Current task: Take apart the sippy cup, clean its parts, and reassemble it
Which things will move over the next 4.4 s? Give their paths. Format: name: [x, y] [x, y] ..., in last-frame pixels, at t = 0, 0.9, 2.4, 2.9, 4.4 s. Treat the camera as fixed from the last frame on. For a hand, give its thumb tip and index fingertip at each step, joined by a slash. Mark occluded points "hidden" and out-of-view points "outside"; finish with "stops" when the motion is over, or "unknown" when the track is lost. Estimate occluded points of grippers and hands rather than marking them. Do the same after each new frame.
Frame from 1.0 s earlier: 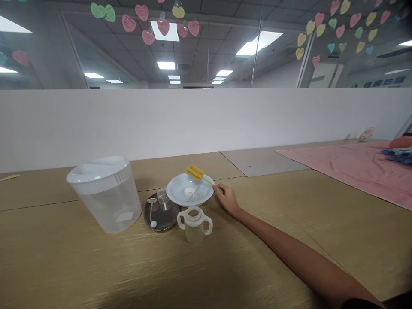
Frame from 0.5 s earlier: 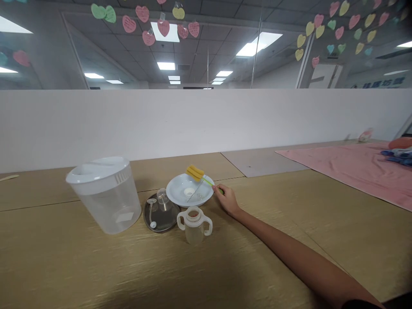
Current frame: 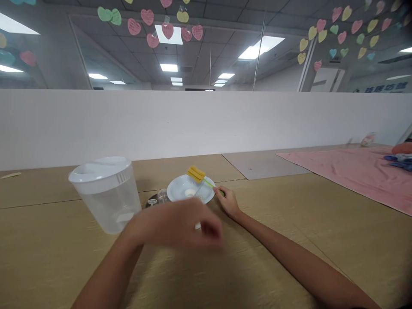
white screw collar ring: [190, 193] [190, 193] [187, 192] [188, 175] [163, 206]
left hand: [206, 209]/[200, 213] [189, 175]/[189, 173] [185, 192]/[184, 191] [192, 178]/[193, 173] [170, 203]/[161, 204]
right hand: [215, 188]/[214, 195] [217, 187]/[218, 196] [216, 188]/[216, 195] [216, 192]/[219, 200] [217, 188]/[223, 198]

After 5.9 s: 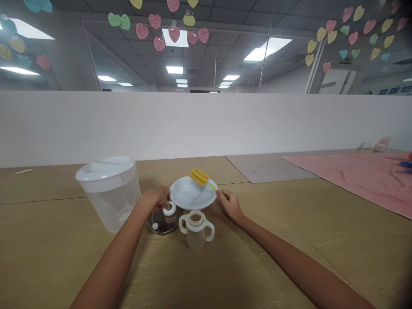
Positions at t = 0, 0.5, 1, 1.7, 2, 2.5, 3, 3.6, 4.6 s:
yellow sponge brush with green handle: [207, 182] [206, 182] [206, 183] [207, 182] [215, 180] [202, 188] [203, 191] [226, 173] hidden
clear sippy cup with white handles: [196, 229] [196, 229] [196, 229] [199, 230] [190, 185] [175, 173] [183, 178] [165, 167] [199, 219]
left hand: [163, 208]/[166, 208] [164, 208]/[162, 211] [169, 199]/[163, 208] [195, 231]/[203, 213] [191, 198]/[199, 179] [181, 180]/[188, 169] [193, 185]/[199, 184] [174, 175]/[184, 168] [203, 227]/[210, 210]
right hand: [218, 191]/[223, 201] [218, 191]/[224, 201] [218, 191]/[223, 202] [218, 191]/[223, 201] [224, 191]/[224, 199] [214, 197]/[216, 204] [211, 198]/[214, 204] [230, 187]/[226, 192] [221, 198]/[221, 200]

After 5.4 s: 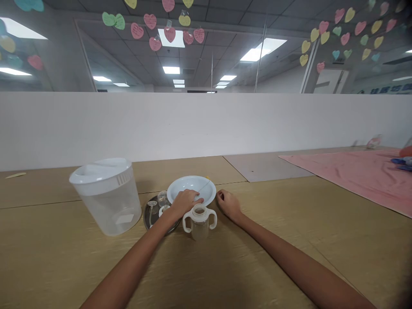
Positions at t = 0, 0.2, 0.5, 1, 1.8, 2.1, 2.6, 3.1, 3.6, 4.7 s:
clear spout with weighted straw: [151, 210] [151, 210] [151, 210] [153, 209] [154, 208] [155, 199] [174, 200] [183, 195] [184, 197] [190, 202]
thin wire straw brush: [203, 187] [203, 187] [205, 190] [209, 193] [209, 193] [209, 193] [208, 194] [218, 161] [213, 168] [211, 172]
left hand: [203, 199]/[200, 197] [202, 196]/[202, 189] [202, 200]/[209, 194] [168, 208]/[172, 203] [153, 211]/[155, 213] [159, 207]/[161, 200] [181, 212]/[180, 194] [191, 209]/[187, 190] [191, 211]/[190, 191] [200, 227]/[197, 201]
right hand: [218, 193]/[217, 198] [219, 190]/[217, 196] [221, 188]/[216, 190] [222, 190]/[221, 201] [219, 191]/[219, 202] [219, 192]/[219, 202] [218, 192]/[218, 203] [220, 153]/[221, 173] [210, 158]/[217, 180] [206, 163]/[212, 181]

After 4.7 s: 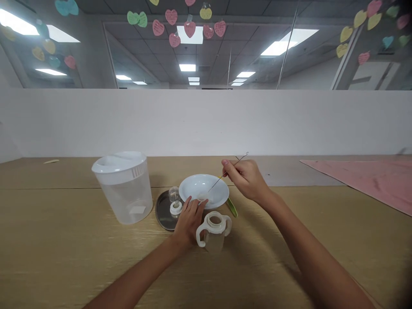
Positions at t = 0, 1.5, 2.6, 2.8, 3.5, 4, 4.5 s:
thin wire straw brush: [227, 173] [225, 171] [227, 173] [222, 175] [217, 179] stops
left hand: [210, 228]/[208, 201] [206, 200]/[202, 203] [201, 202]/[205, 200] stops
right hand: [222, 162]/[227, 182] [217, 167]/[222, 184] [224, 161]/[229, 181] [217, 167]/[228, 184] [212, 172]/[220, 187] stops

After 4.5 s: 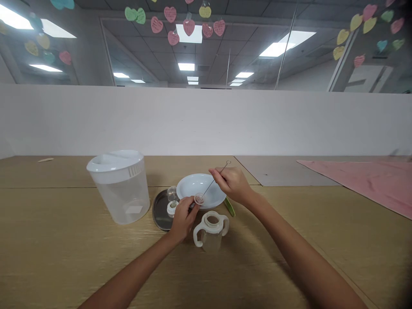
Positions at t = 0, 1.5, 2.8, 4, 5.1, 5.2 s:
thin wire straw brush: [214, 179] [207, 191] [206, 193] hidden [204, 192] [204, 191]
right hand: [211, 170]/[221, 186] [203, 181]/[216, 194] [198, 185]/[211, 195] [193, 193]/[204, 200] [199, 180]/[213, 194] [200, 179]/[213, 193]

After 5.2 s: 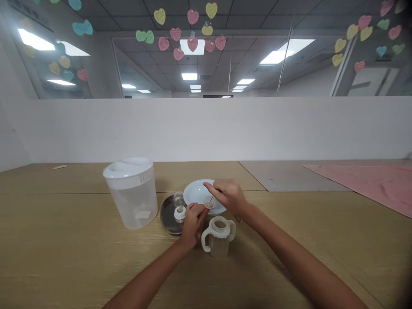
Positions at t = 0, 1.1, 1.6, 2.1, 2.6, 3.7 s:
clear spout with weighted straw: [208, 205] [208, 206] [205, 196] [213, 204] [217, 180] [216, 198]
left hand: [209, 206]/[212, 213] [208, 210]/[210, 218] [207, 208]/[210, 205] [199, 208]/[204, 205] [207, 233]/[212, 217] [196, 210]/[197, 202]
right hand: [207, 185]/[220, 199] [226, 188]/[229, 190] [206, 201]/[204, 202] [218, 205]/[220, 210] [216, 177]/[213, 175] [218, 201]/[212, 202]

